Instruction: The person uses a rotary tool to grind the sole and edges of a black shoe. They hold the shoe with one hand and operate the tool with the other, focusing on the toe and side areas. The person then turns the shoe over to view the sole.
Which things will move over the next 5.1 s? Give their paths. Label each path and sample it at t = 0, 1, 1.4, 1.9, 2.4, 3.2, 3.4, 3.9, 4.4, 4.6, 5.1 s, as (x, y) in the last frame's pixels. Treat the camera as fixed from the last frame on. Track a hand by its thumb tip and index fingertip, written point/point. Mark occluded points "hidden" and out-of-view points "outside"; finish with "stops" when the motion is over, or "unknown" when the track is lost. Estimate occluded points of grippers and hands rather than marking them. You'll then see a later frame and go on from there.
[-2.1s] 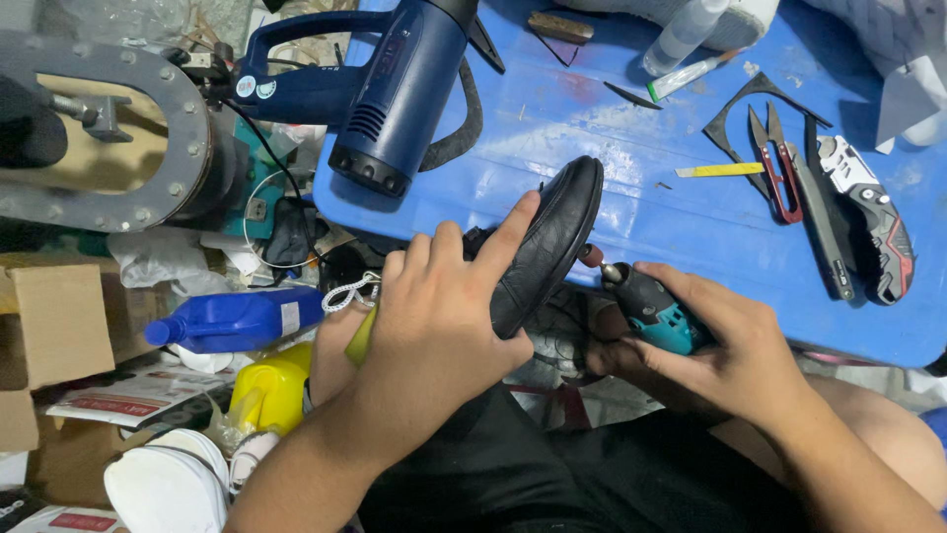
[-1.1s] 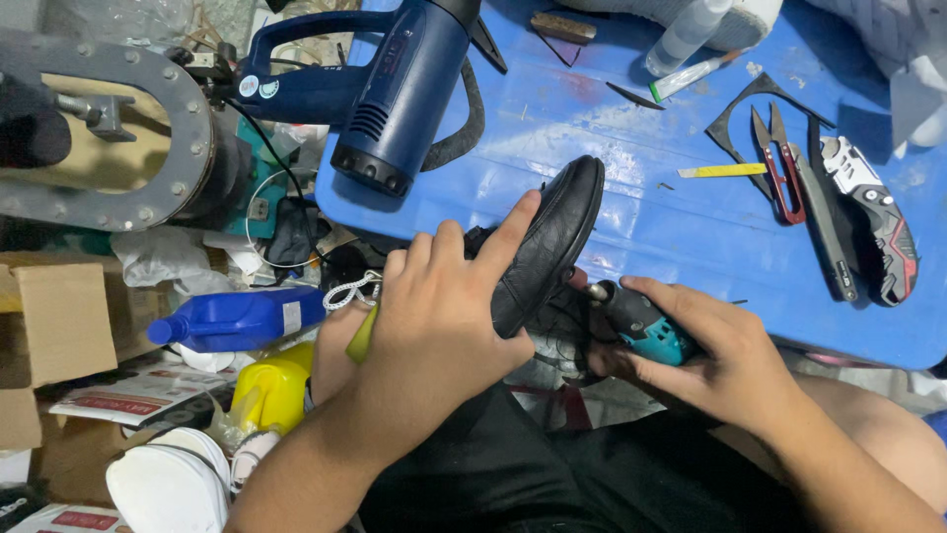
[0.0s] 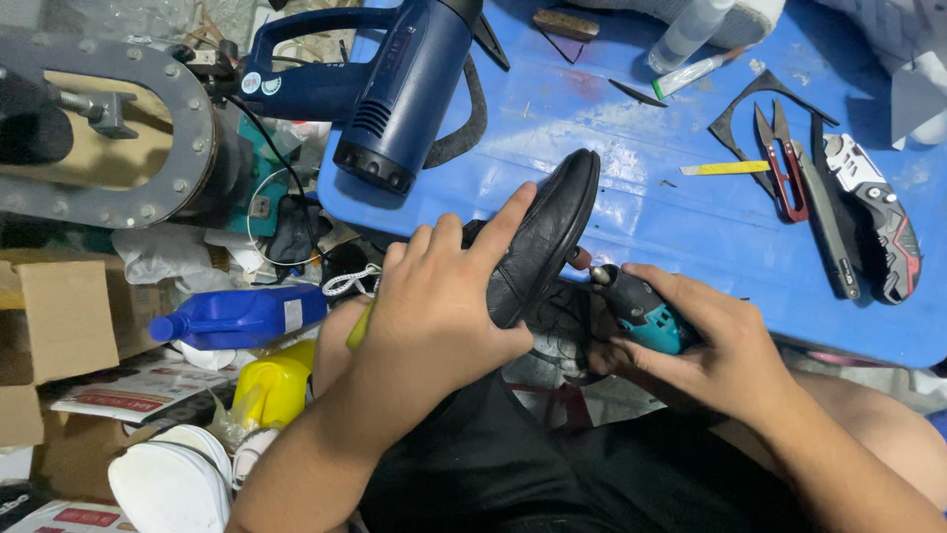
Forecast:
right hand: (626, 350)/(631, 267) (632, 335)/(640, 249) (624, 347)/(629, 259) (620, 349)/(626, 262) (623, 350)/(626, 262) (641, 340)/(645, 253) (638, 341)/(641, 253) (629, 351)/(633, 265) (630, 350)/(632, 265) (635, 355)/(635, 269) (639, 346)/(646, 256)

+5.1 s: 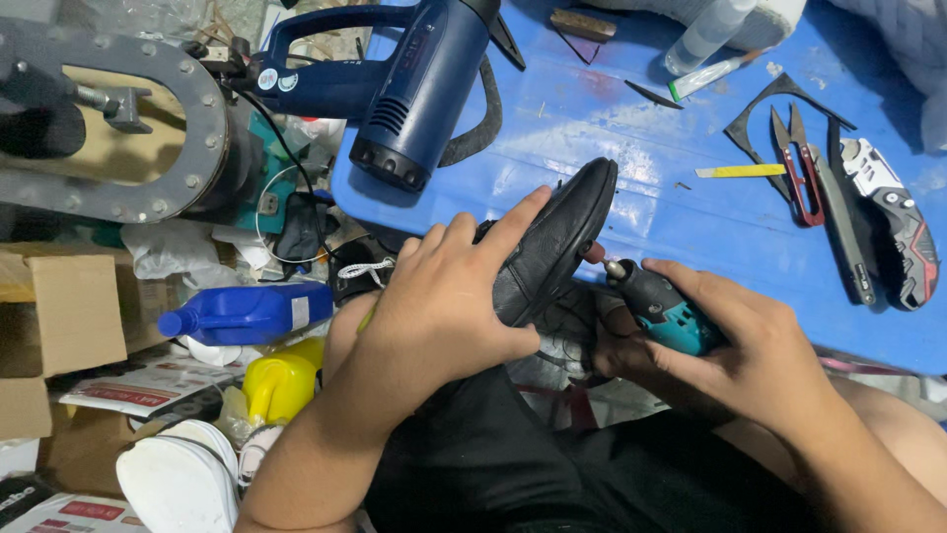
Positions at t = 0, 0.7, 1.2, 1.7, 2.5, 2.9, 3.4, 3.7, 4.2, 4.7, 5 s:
black leather shoe: (534, 271) (533, 271) (534, 271) (534, 271) (531, 274) (508, 273) stops
teal and black rotary tool: (660, 306) (654, 313) (648, 327) (655, 315) (661, 319) (676, 300) (658, 303) (647, 300) (638, 299) (631, 312) (629, 313)
left hand: (526, 342)/(540, 184) (523, 343)/(539, 185) (524, 343)/(542, 185) (525, 342)/(541, 183) (526, 341)/(537, 185) (514, 335)/(504, 181) (509, 327)/(534, 181) (507, 325)/(524, 176) stops
right hand: (649, 351)/(658, 261) (646, 359)/(649, 270) (640, 372)/(638, 285) (650, 361)/(649, 270) (650, 363)/(657, 273) (658, 345)/(669, 256) (649, 347)/(654, 258) (641, 344)/(641, 254) (634, 342)/(629, 256) (626, 351)/(620, 265) (624, 354)/(619, 268)

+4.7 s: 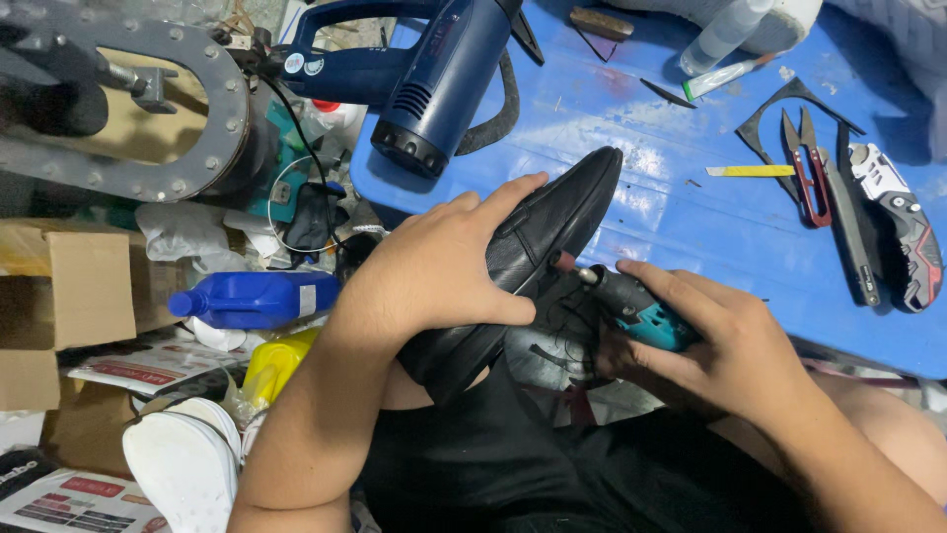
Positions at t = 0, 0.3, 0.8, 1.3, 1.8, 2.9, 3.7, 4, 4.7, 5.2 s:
teal and black rotary tool: (639, 308) (637, 308) (661, 294) (640, 310) (640, 311) (639, 311) (643, 309) (642, 308) (657, 306) (657, 301)
left hand: (517, 315)/(539, 169) (518, 314)/(538, 167) (529, 265)/(531, 161) (519, 244)/(529, 166) (519, 244)/(529, 166) (520, 246)/(530, 167) (520, 246)/(530, 169) (517, 247)/(529, 171) (518, 240)/(524, 171) (525, 242)/(525, 171)
right hand: (633, 346)/(631, 261) (631, 349)/(630, 263) (653, 337)/(657, 249) (630, 351)/(632, 268) (631, 353)/(632, 268) (630, 350)/(628, 267) (632, 353)/(632, 266) (632, 351)/(633, 263) (641, 349)/(645, 261) (651, 344)/(652, 257)

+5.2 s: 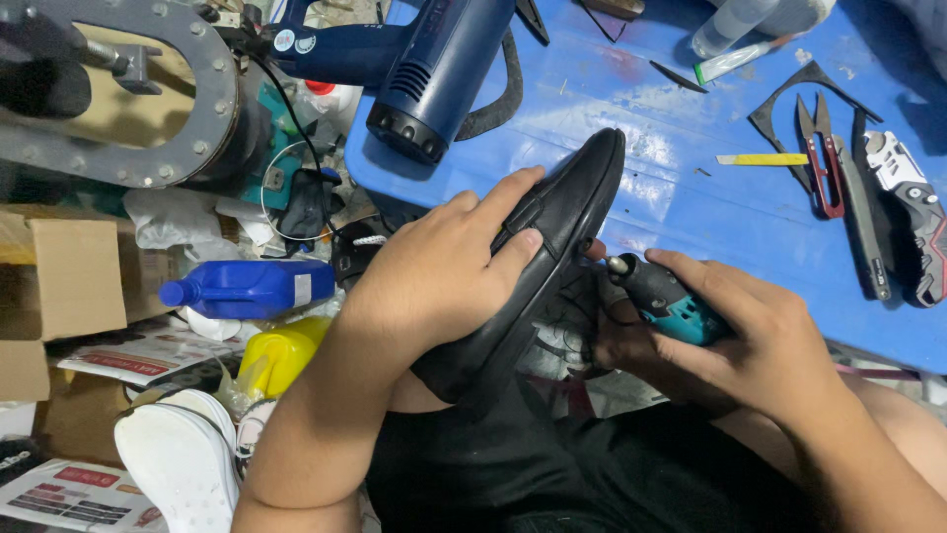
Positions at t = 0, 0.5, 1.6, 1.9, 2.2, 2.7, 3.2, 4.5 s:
left hand: (530, 237)/(530, 164) (530, 237)/(531, 164) (535, 236)/(530, 178) (539, 236)/(533, 183) (536, 233)/(530, 184) stops
right hand: (657, 343)/(660, 254) (646, 345)/(660, 257) (660, 345)/(671, 258) (656, 346)/(669, 260) (650, 354)/(654, 265) (647, 356)/(649, 271) stops

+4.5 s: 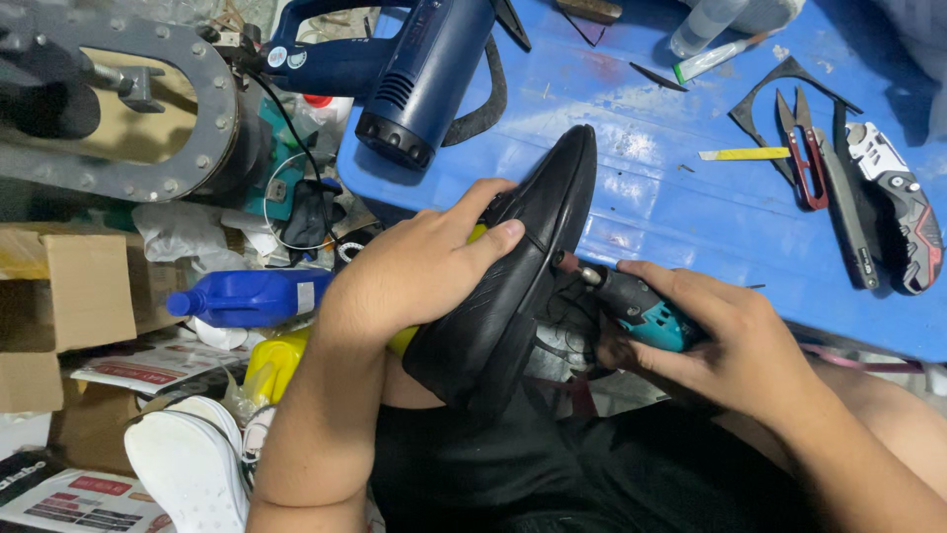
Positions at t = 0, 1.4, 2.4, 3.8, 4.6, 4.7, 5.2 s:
teal and black rotary tool: (642, 308) (668, 299) (655, 304) (647, 315) (669, 303) (684, 303) (706, 308)
left hand: (514, 224)/(510, 185) (516, 234)/(505, 185) (518, 234)/(506, 187) (518, 234)/(507, 186) (519, 236)/(505, 186) (521, 236)/(505, 186) (539, 235)/(505, 186)
right hand: (631, 349)/(631, 265) (669, 343)/(661, 251) (656, 345)/(648, 260) (641, 357)/(635, 273) (664, 343)/(664, 259) (677, 348)/(678, 260) (683, 356)/(704, 262)

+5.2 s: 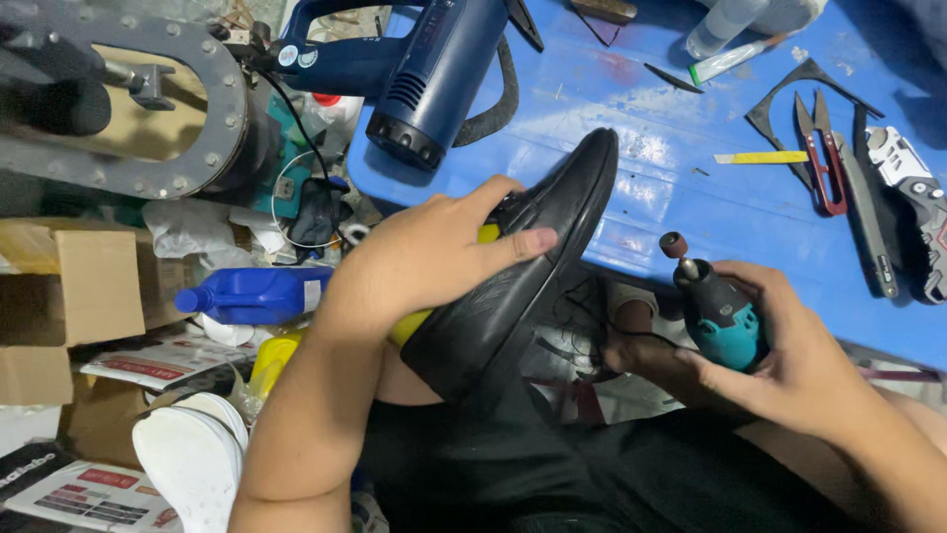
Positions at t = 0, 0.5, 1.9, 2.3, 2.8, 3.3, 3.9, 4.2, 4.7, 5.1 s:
black leather shoe: (518, 272) (516, 251) (529, 282) stops
teal and black rotary tool: (719, 315) (723, 305) (668, 322) stops
left hand: (552, 239)/(518, 190) (541, 210)/(534, 183) (564, 254)/(514, 194) (563, 252)/(512, 190) (563, 252)/(512, 191) (565, 252)/(512, 190) (565, 251)/(512, 188) (564, 250)/(511, 188) (563, 247)/(514, 190) (561, 243)/(512, 195)
right hand: (695, 364)/(718, 269) (707, 361)/(720, 262) (663, 360)/(663, 275) (661, 359)/(662, 276) (660, 358)/(662, 276) (656, 358)/(664, 275) (653, 356)/(663, 273) stops

